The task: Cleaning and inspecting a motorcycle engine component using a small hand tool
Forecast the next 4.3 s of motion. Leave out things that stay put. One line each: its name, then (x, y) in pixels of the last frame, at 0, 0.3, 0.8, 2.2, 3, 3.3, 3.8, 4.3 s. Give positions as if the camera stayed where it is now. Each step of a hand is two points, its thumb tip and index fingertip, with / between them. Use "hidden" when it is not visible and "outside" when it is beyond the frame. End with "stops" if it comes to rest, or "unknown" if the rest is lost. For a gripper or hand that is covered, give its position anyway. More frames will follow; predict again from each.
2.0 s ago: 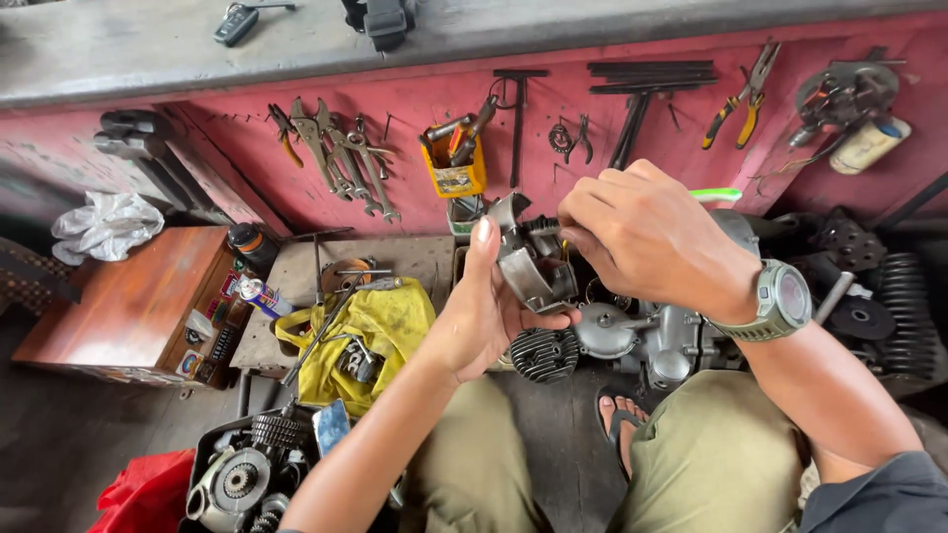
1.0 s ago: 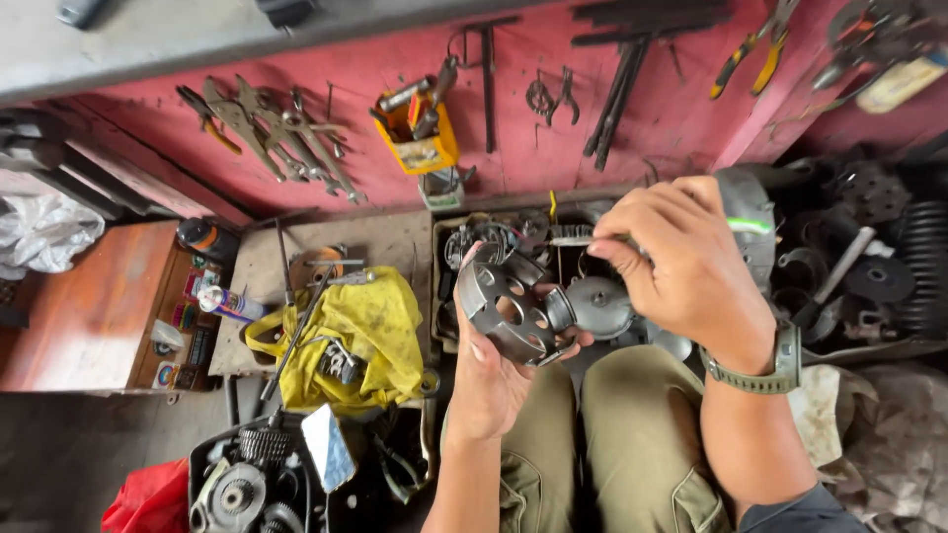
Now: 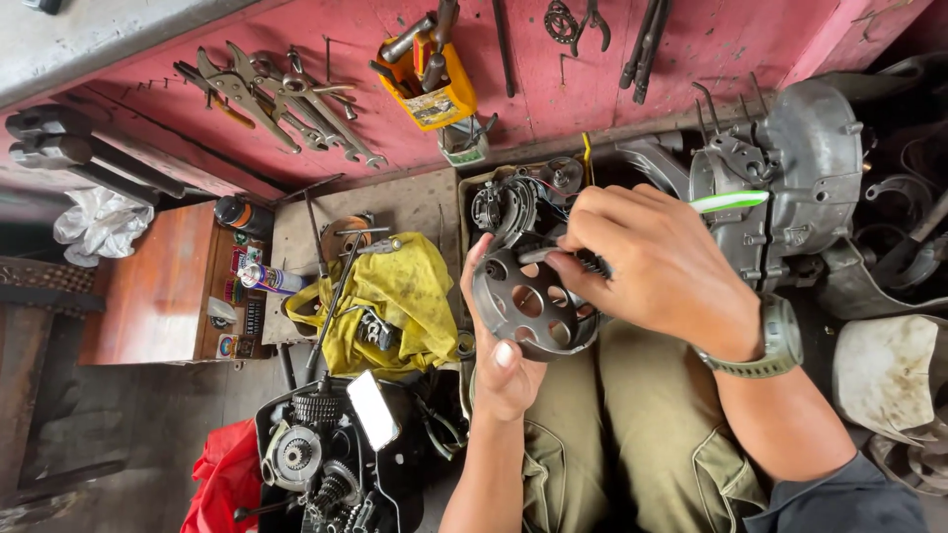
green and white toothbrush: (646, 222) (645, 226) (644, 230) (647, 229) (657, 232) (662, 235) (658, 229) (643, 226)
left hand: (512, 348)/(488, 239) (523, 354)/(494, 240) (511, 349)/(492, 241) (491, 349)/(504, 228) (517, 360)/(510, 236) (514, 360)/(501, 228) (514, 362)/(502, 234) (511, 351)/(500, 229)
right hand: (550, 254)/(581, 252) (547, 255)/(582, 255) (552, 253)/(578, 258) (553, 250)/(576, 256) (556, 251)/(591, 269) (557, 254)/(586, 271) (554, 250)/(591, 271) (548, 248)/(579, 265)

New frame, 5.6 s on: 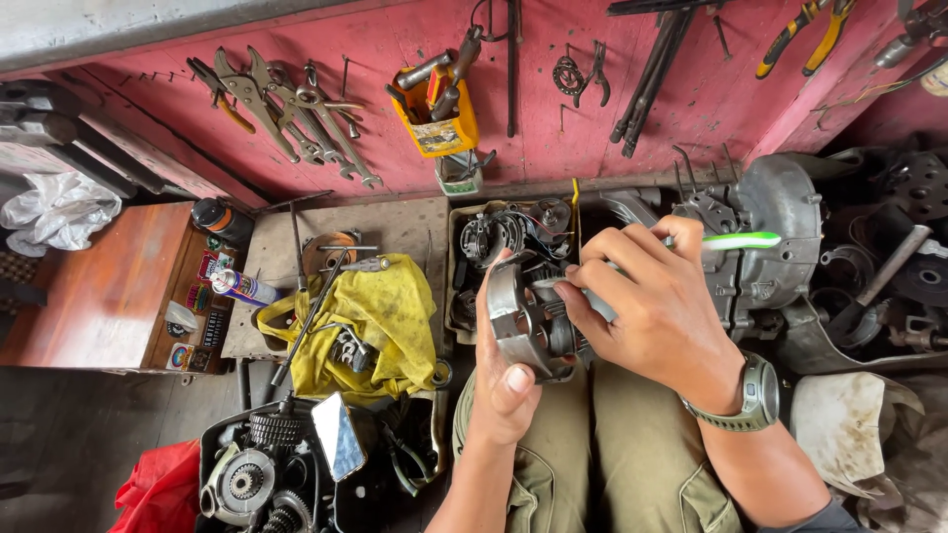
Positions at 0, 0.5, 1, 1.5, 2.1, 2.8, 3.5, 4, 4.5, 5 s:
left hand: (524, 373)/(508, 254) (524, 372)/(511, 254) (521, 369)/(510, 254) (508, 362)/(504, 248) (523, 379)/(512, 257) (515, 367)/(513, 258) (513, 371)/(512, 261) (516, 369)/(508, 259) (531, 386)/(515, 259) (529, 384)/(512, 261)

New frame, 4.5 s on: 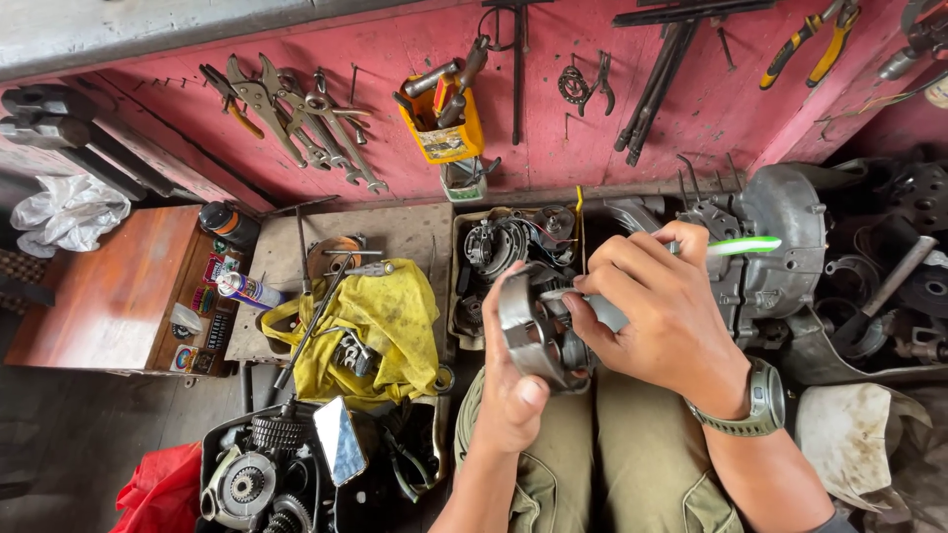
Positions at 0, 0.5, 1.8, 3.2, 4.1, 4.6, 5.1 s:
left hand: (536, 392)/(520, 266) (534, 390)/(517, 268) (526, 380)/(528, 275) (529, 368)/(558, 292) (524, 367)/(531, 277) (523, 369)/(527, 267) (530, 377)/(534, 265)

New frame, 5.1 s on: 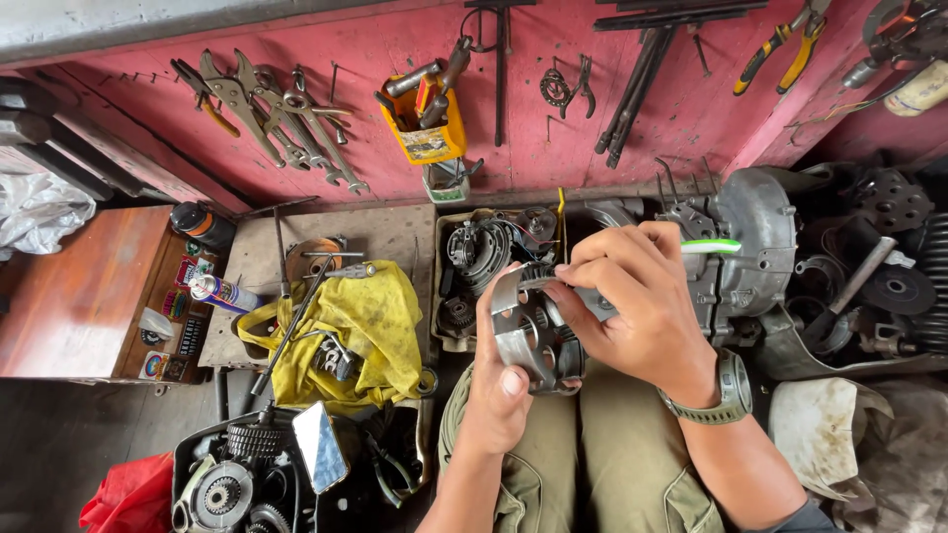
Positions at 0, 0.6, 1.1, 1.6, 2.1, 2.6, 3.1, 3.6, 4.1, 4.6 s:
left hand: (513, 377)/(517, 266) (523, 382)/(520, 270) (511, 377)/(516, 268) (505, 382)/(520, 270) (496, 384)/(519, 275) (481, 364)/(521, 277) (489, 368)/(524, 273) (500, 384)/(517, 265) (486, 364)/(517, 267) (480, 361)/(516, 266)

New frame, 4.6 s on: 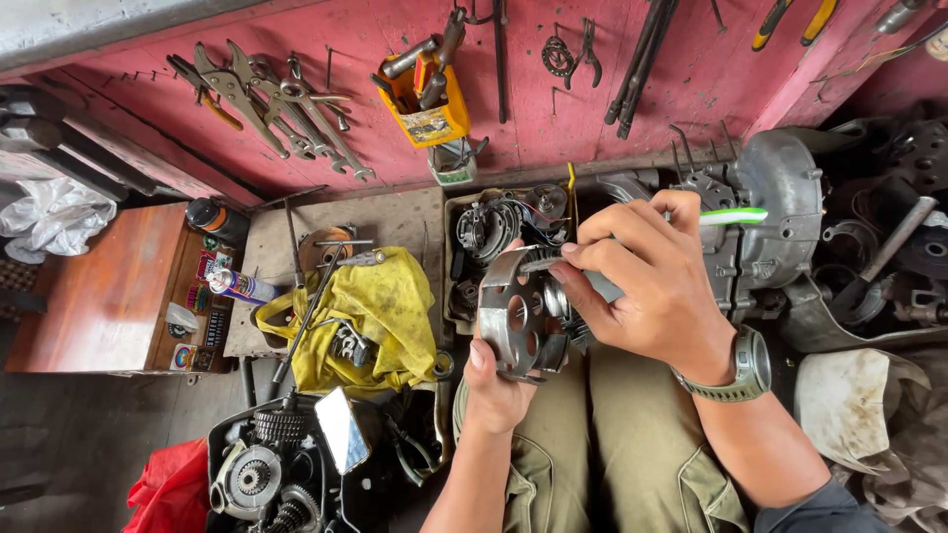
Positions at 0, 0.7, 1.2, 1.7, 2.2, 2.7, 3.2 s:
left hand: (480, 347)/(517, 247) (499, 356)/(524, 246) (503, 366)/(520, 248) (496, 358)/(519, 246) (504, 356)/(518, 245) (502, 358)/(518, 248) (487, 352)/(512, 252)

